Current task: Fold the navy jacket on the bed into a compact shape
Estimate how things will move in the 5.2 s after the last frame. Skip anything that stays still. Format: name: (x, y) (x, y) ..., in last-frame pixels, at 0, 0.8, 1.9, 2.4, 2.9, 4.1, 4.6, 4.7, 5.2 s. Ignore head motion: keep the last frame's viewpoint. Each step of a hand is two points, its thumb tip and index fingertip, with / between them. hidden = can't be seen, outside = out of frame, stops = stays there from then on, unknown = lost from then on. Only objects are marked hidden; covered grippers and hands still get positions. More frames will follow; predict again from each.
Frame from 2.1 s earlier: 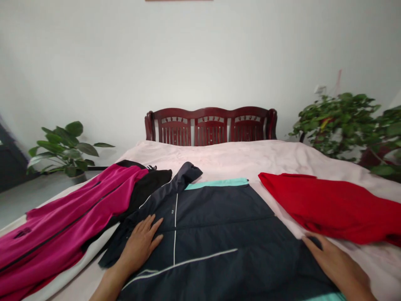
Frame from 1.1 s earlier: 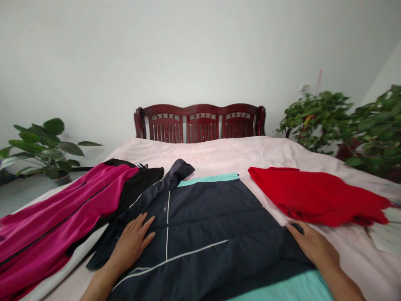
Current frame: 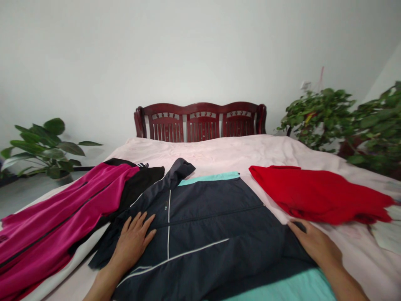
left hand: (153, 230)/(154, 216) (159, 215)/(159, 207) (163, 188)/(159, 179) (159, 190)/(157, 190) (174, 192)/(171, 200) (159, 236)/(166, 224) (141, 216)/(146, 221) (142, 217)/(147, 221) (148, 222)/(147, 223)
right hand: (290, 221)/(292, 221) (266, 205)/(265, 200) (221, 179)/(218, 172) (238, 183)/(233, 186) (245, 199)/(237, 198) (224, 184)/(220, 191) (237, 176)/(233, 178) (242, 182)/(239, 183) (249, 183)/(246, 185)

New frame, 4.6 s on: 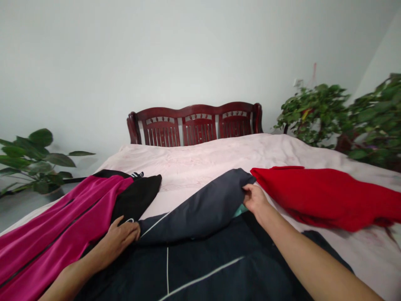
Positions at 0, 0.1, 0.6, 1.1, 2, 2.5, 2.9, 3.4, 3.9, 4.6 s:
navy jacket with turquoise panels: (208, 251) (208, 251) (206, 251) (206, 251) (207, 260) (212, 274) (212, 277) (199, 249) (202, 249) (198, 249)
left hand: (134, 236)/(141, 241) (137, 237)/(142, 241) (143, 242)/(142, 243) (148, 228)/(152, 223) (157, 289)/(164, 276) outside unknown
right hand: (240, 181)/(236, 184) (246, 188)/(243, 189) (253, 188)/(250, 190) (256, 190)/(255, 185) (270, 252)/(256, 226) outside outside (262, 219)/(257, 220) (284, 222)/(273, 223) (305, 251)/(284, 246)

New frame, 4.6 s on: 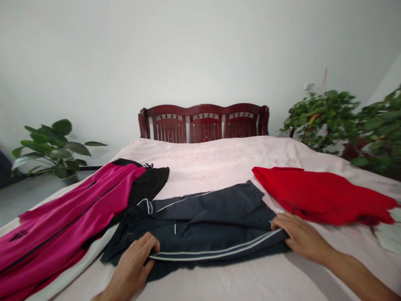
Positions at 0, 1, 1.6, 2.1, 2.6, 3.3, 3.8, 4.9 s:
navy jacket with turquoise panels: (200, 230) (201, 235) (203, 234) (211, 247) (213, 248) (214, 248) (215, 248) (210, 246)
left hand: (148, 256)/(156, 256) (162, 279)/(162, 284) (139, 281)/(156, 273) (165, 231)/(168, 227) (165, 214)/(163, 218) (197, 231)/(195, 211) (155, 222)/(159, 209) (232, 234)/(230, 219)
right hand: (293, 237)/(275, 232) (214, 236)/(206, 219) (266, 213)/(271, 213) (283, 206)/(288, 205) (283, 210)/(284, 209) (261, 214)/(260, 202) (261, 214)/(260, 202) unknown

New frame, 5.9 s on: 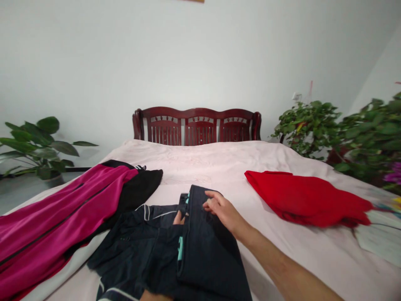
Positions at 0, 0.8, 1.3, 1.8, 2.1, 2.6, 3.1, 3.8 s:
right hand: (207, 203)/(204, 197) (187, 288)/(184, 247) (182, 295)/(175, 258) outside/(173, 274) (183, 290)/(177, 280) (185, 288)/(177, 281) (199, 262)/(190, 262) (230, 235)/(223, 224)

